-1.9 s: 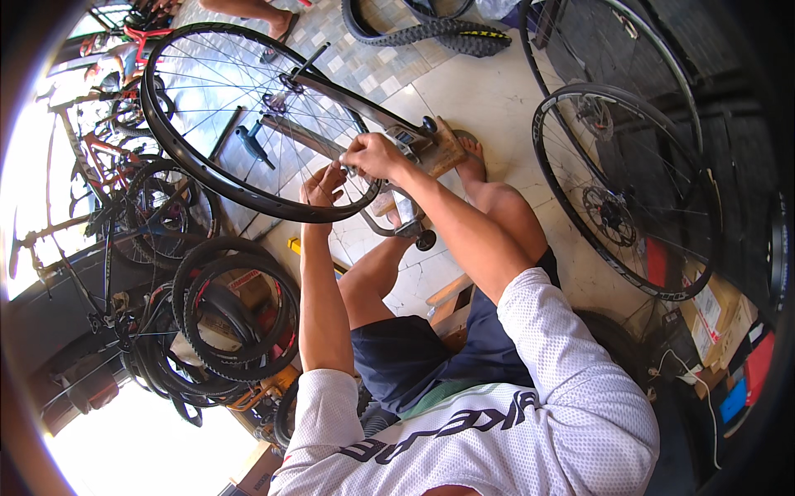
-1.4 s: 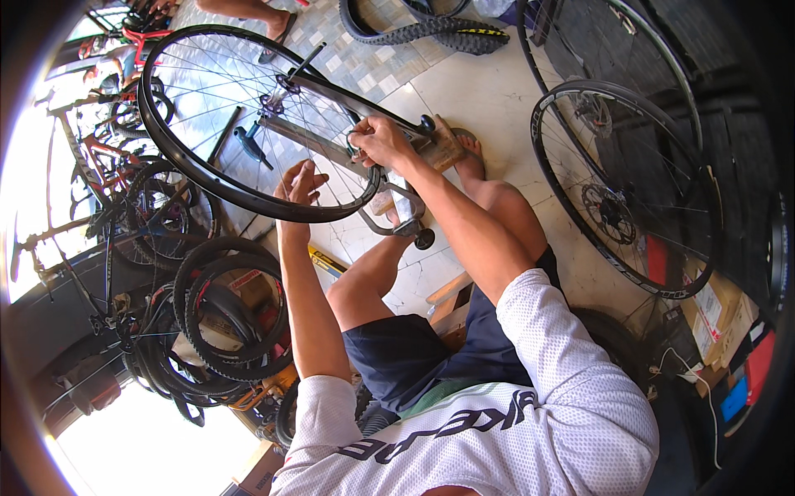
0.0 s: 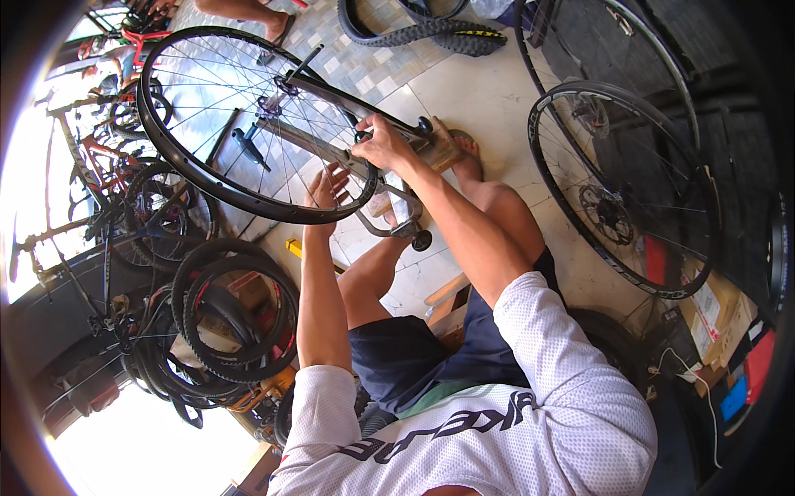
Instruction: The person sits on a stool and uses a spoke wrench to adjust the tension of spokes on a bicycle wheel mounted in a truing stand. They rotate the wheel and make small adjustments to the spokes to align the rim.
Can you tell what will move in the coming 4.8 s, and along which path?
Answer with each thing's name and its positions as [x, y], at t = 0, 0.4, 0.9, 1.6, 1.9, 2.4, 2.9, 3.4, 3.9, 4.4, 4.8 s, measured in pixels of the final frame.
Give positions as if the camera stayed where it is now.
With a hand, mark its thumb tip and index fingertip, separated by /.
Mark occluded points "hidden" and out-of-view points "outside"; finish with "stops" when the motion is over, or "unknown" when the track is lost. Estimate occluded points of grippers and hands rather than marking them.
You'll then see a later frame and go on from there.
small ring-shaped spoke wrench: [361, 136] [364, 136] [353, 148] [355, 139] [354, 153] [354, 151] [352, 162] [352, 169] [347, 180] stops
left hand: [324, 168]/[337, 164] [326, 173]/[337, 174] [273, 168]/[281, 169] [325, 179]/[333, 174] [337, 176]/[344, 170] [334, 176]/[335, 174] [286, 171]/[300, 174] [320, 173]/[324, 171] [327, 171]/[328, 171] stops
right hand: [353, 148]/[361, 131] [354, 146]/[360, 135] [347, 143]/[355, 155] [354, 126]/[352, 144] [350, 146]/[356, 153] [349, 149]/[354, 149] [354, 159]/[357, 157] [351, 173]/[360, 171] [344, 187]/[351, 181] [344, 188]/[350, 180] [338, 193]/[355, 181]

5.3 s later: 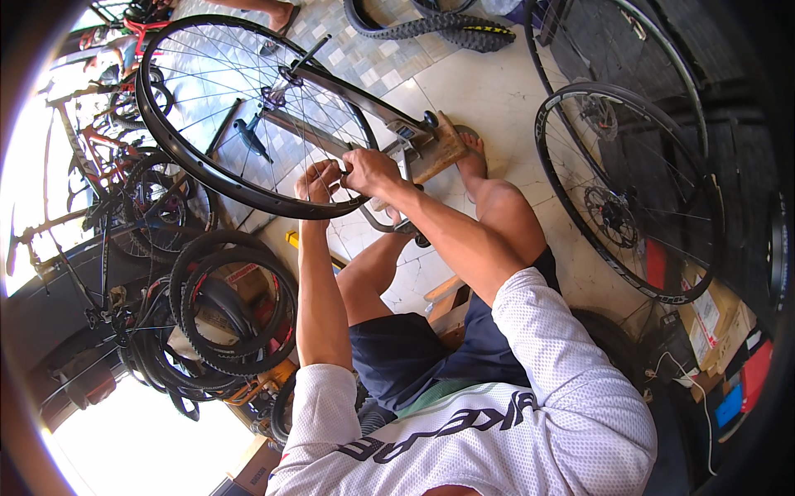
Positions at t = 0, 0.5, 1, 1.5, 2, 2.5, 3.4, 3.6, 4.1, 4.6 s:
small ring-shaped spoke wrench: [343, 177] [345, 179] [346, 177] [355, 143] [357, 162] [353, 166] [351, 169] [352, 162] [350, 141] [354, 133]
left hand: [333, 162]/[334, 164] [330, 165]/[330, 165] [329, 163]/[328, 164] [322, 164]/[321, 165] [314, 166]/[314, 166] [315, 166]/[314, 166] [315, 166]/[314, 167] [314, 166]/[314, 166] [303, 165]/[308, 166] [266, 155]/[272, 154]
right hand: [345, 181]/[352, 171] [337, 173]/[346, 185] [340, 173]/[346, 173] [357, 138]/[364, 140] [356, 165]/[362, 165] [349, 171]/[358, 166] [349, 173]/[354, 166] [351, 172]/[357, 165] [345, 141]/[356, 141] [348, 134]/[358, 135]

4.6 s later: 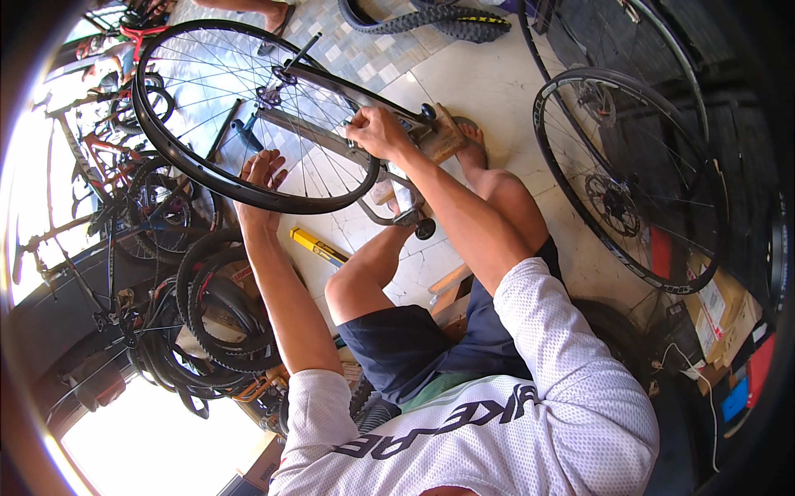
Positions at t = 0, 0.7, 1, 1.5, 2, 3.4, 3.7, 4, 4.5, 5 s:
small ring-shaped spoke wrench: [349, 129] [358, 161] [356, 163] [351, 163] [347, 162] [350, 175] [350, 163] [348, 159] [353, 136] [353, 137]
left hand: [262, 154]/[269, 153] [328, 163]/[333, 160] [340, 156]/[342, 156] [337, 157]/[340, 157] [337, 158]/[340, 158] [336, 157]/[341, 157] [336, 153]/[341, 154] [336, 154]/[340, 155] [323, 161]/[328, 161] [267, 159]/[280, 157]
right hand: [343, 130]/[354, 131] [355, 158]/[352, 158] [355, 160]/[351, 159] [345, 170]/[354, 163] [345, 171]/[351, 159] [345, 170]/[345, 174] [339, 173]/[353, 174] [338, 172]/[355, 170] [345, 136]/[358, 135] [346, 134]/[362, 137]

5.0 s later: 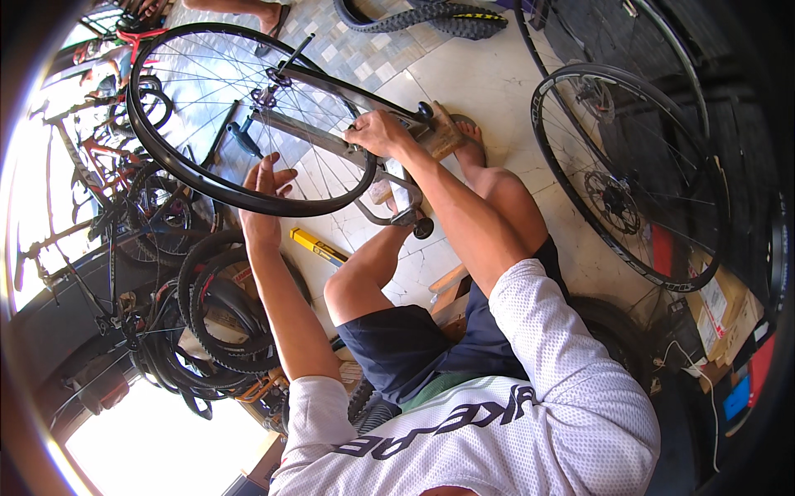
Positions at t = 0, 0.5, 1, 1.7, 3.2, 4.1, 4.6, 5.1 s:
small ring-shaped spoke wrench: [350, 136] [351, 147] [355, 158] [349, 160] [352, 160] [348, 137] [348, 141] [355, 158]
left hand: [263, 161]/[277, 158] [253, 155]/[271, 160] [252, 158]/[270, 162] [250, 156]/[267, 161] [250, 153]/[267, 159] [269, 162]/[284, 170] [296, 166]/[305, 172] [299, 165]/[307, 172]
right hand: [343, 134]/[359, 136] [345, 150]/[351, 144] [349, 161]/[350, 156] [343, 172]/[349, 159] [341, 166]/[354, 170] [348, 131]/[354, 130] [348, 137]/[354, 137] [347, 161]/[354, 160]

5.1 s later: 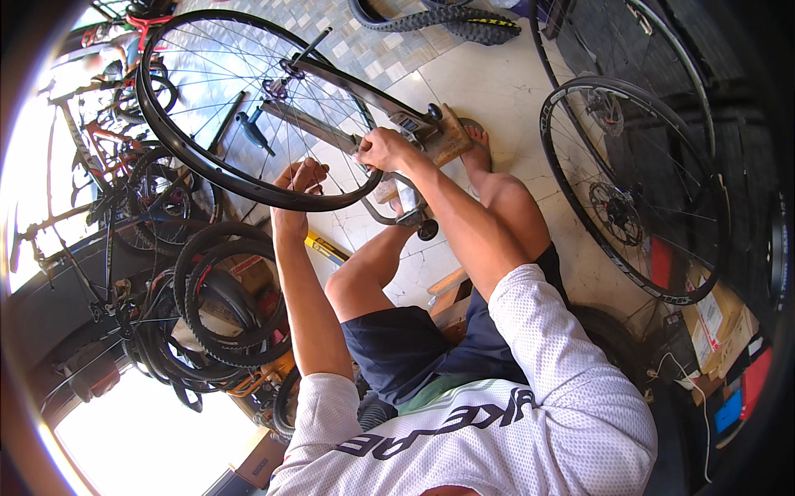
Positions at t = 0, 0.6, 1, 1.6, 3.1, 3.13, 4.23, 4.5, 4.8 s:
small ring-shaped spoke wrench: [363, 156] [356, 157] [354, 163] [351, 161] [361, 108] [360, 108] [351, 143] [357, 152] [359, 160]
left hand: [308, 160]/[315, 167] [307, 161]/[313, 168] [306, 163]/[312, 168] [304, 160]/[310, 169] [308, 162]/[324, 161] [309, 162]/[325, 162] [284, 159]/[296, 164] [319, 157]/[323, 162] [331, 156]/[332, 159]
right hand: [354, 159]/[361, 158] [346, 169]/[356, 161] [344, 173]/[364, 167] [347, 170]/[356, 159] [354, 117]/[365, 119] [354, 117]/[365, 119] [351, 139]/[358, 135] [355, 148]/[354, 141] [362, 156]/[352, 157]

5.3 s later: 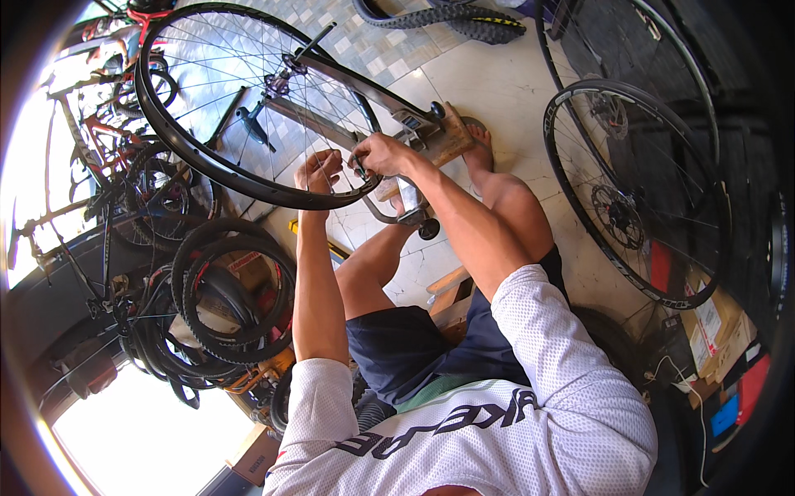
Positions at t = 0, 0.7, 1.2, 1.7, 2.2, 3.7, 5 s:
small ring-shaped spoke wrench: [359, 165] [353, 162] [348, 162] [353, 160] [353, 155] [367, 155] [358, 148]
right hand: [364, 163]/[352, 166] [344, 170]/[359, 166] [347, 171]/[353, 161] [342, 167]/[360, 165] [351, 154]/[356, 152] [360, 159]/[372, 154] [361, 150]/[361, 145]

